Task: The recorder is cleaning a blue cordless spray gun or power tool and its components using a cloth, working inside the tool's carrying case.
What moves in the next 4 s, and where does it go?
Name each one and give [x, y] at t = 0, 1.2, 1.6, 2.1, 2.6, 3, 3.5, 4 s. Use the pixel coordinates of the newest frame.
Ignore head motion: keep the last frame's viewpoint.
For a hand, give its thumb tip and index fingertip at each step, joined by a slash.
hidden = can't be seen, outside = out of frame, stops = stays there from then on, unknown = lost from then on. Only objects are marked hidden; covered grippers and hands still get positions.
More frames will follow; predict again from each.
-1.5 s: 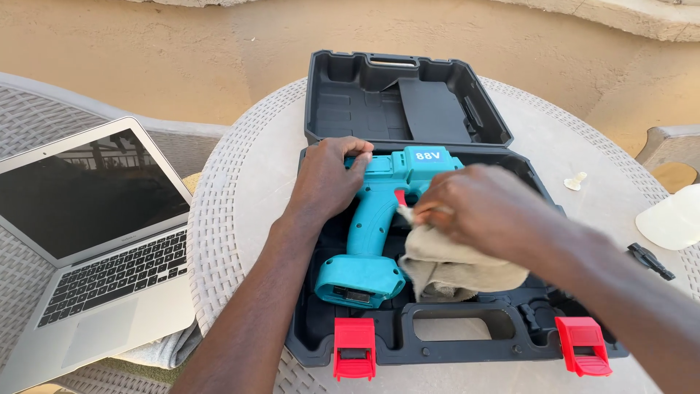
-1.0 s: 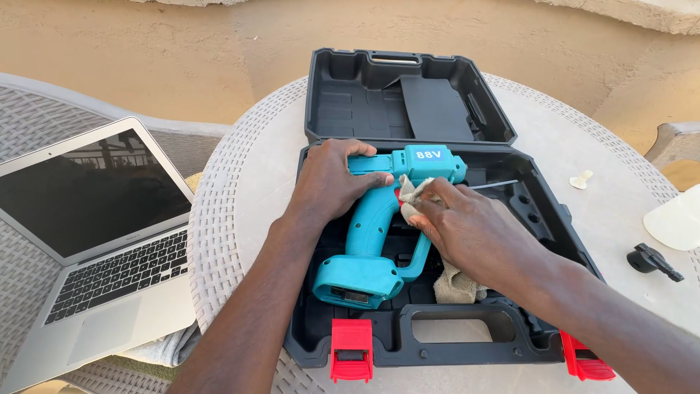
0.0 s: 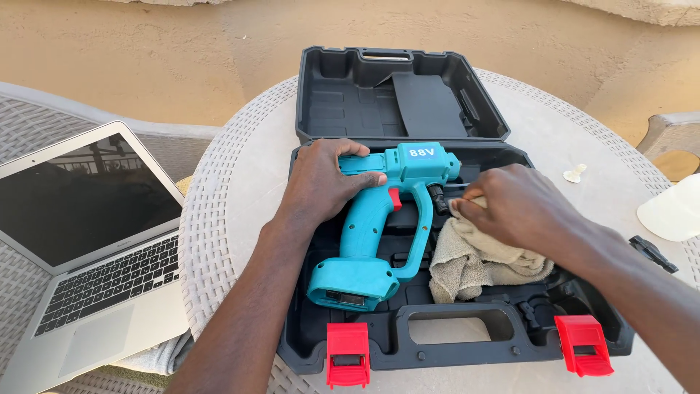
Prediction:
beige cleaning cloth: [476, 257] [470, 260] [475, 254] [472, 264] [476, 242] [474, 246] [479, 241] [479, 235]
right hand: [459, 203]/[470, 206] [457, 200]/[460, 197] [457, 183]/[452, 180] [458, 203]/[454, 200] [455, 160]/[457, 157] [466, 191]/[468, 187] [466, 174]/[458, 158] [465, 150]/[472, 144]

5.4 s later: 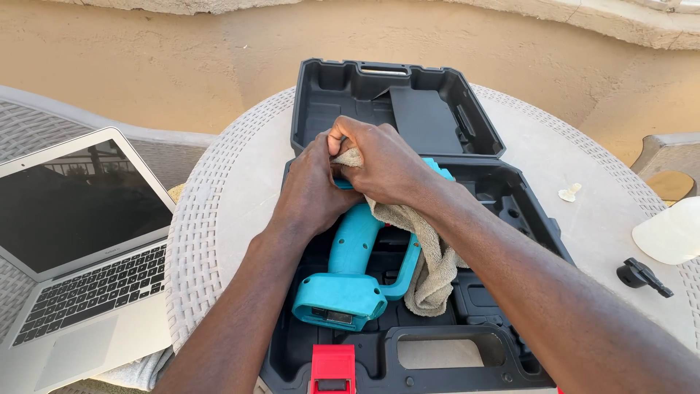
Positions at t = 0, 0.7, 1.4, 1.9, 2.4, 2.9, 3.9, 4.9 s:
beige cleaning cloth: [427, 250] [431, 254] [437, 253] [437, 270] [439, 257] [435, 272] [436, 270] [457, 252]
left hand: [369, 198]/[347, 152] [371, 197]/[337, 126] [376, 207]/[344, 119] [375, 211]/[349, 125] [314, 122]/[336, 123] [354, 134]/[353, 172] [379, 198]/[364, 169] [381, 199]/[366, 171]
right hand: [339, 169]/[337, 156] [352, 184]/[345, 173] [362, 182]/[347, 162] [364, 192]/[345, 169] [364, 197]/[364, 168] [369, 213]/[369, 200] [431, 229]/[396, 191] [462, 193]/[432, 176]

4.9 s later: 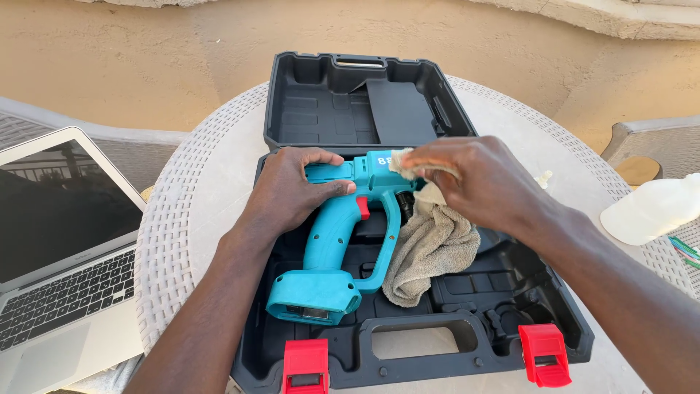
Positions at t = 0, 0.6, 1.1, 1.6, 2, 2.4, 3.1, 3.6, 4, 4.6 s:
beige cleaning cloth: [430, 243] [426, 247] [420, 250] [421, 251] [430, 227] [424, 243] [433, 229] [428, 241] [437, 230] [427, 245]
right hand: [434, 184]/[404, 169] [397, 166]/[364, 147] [383, 164]/[364, 139] [391, 168]/[368, 146] [426, 147]/[418, 131] [371, 164]/[362, 148] [432, 155]/[436, 127] [426, 166]/[417, 151] [455, 174]/[443, 143] [434, 194]/[433, 178]

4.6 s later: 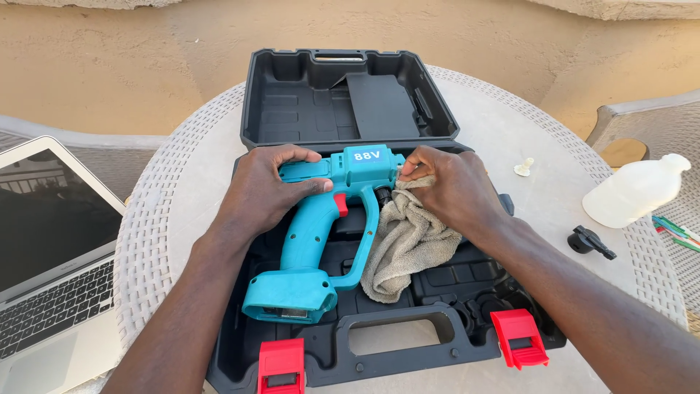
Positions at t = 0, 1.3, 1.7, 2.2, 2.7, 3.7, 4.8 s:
beige cleaning cloth: [407, 239] [412, 227] [405, 234] [401, 248] [407, 242] [363, 261] [404, 270]
right hand: [411, 187]/[409, 171] [430, 157]/[440, 140] [418, 181]/[412, 151] [392, 205]/[403, 189] [396, 197]/[393, 170] [376, 260]/[336, 254] [422, 330]/[394, 297]

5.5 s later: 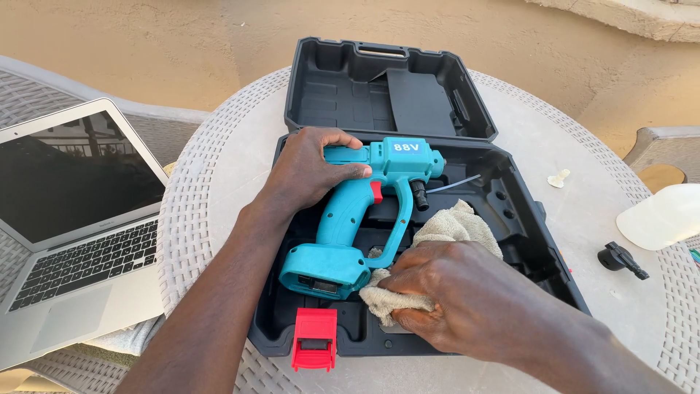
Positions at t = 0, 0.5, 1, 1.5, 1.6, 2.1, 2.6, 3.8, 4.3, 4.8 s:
beige cleaning cloth: [446, 243] [444, 249] [428, 255] [427, 258] [425, 258] [421, 267] [406, 267] [464, 280] [534, 255] [533, 263]
left hand: [367, 176]/[358, 148] [368, 175]/[359, 148] [367, 173]/[357, 144] [369, 172]/[358, 146] [368, 173]/[359, 145] [367, 172]/[356, 146] [369, 173]/[356, 147] [370, 175]/[360, 151] [418, 180]/[405, 140] [534, 364]/[524, 305]
right hand: [401, 324]/[387, 295] [402, 348]/[351, 332] [353, 375]/[353, 326] [360, 378]/[385, 336] [364, 344]/[373, 319] [384, 385]/[343, 345] [316, 367]/[282, 349] [525, 322]/[510, 309] [618, 284]/[621, 267] [595, 358]/[562, 325]

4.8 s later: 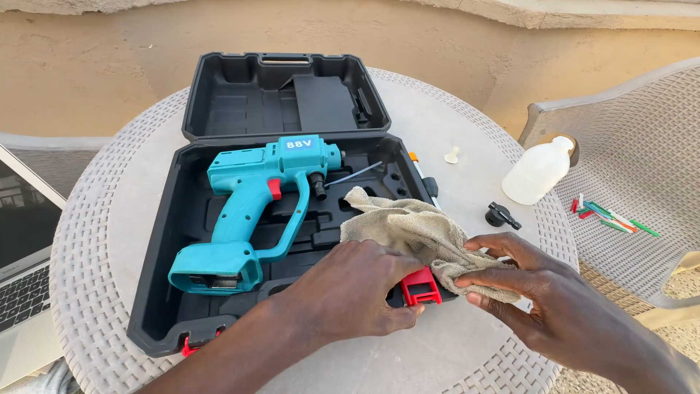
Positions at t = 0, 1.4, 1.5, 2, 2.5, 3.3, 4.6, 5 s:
beige cleaning cloth: [421, 235] [432, 243] [425, 242] [421, 236] [422, 237] [389, 172] [346, 153] [279, 120]
black carrying case with red latches: [293, 206] [300, 205] [298, 205] [297, 205] [300, 205] [309, 197] stops
left hand: [411, 321]/[412, 273] [419, 333]/[411, 292] [416, 335]/[411, 290] [421, 328]/[417, 282] [420, 329]/[420, 278] [423, 279]/[399, 228] [234, 177]/[196, 149] [229, 178]/[179, 139]
right hand: [472, 309]/[450, 286] [510, 326]/[465, 307] [506, 333]/[459, 305] [513, 302]/[453, 279] [501, 319]/[462, 303] [416, 172]/[411, 167] [326, 129]/[320, 127] [271, 107]/[262, 84]

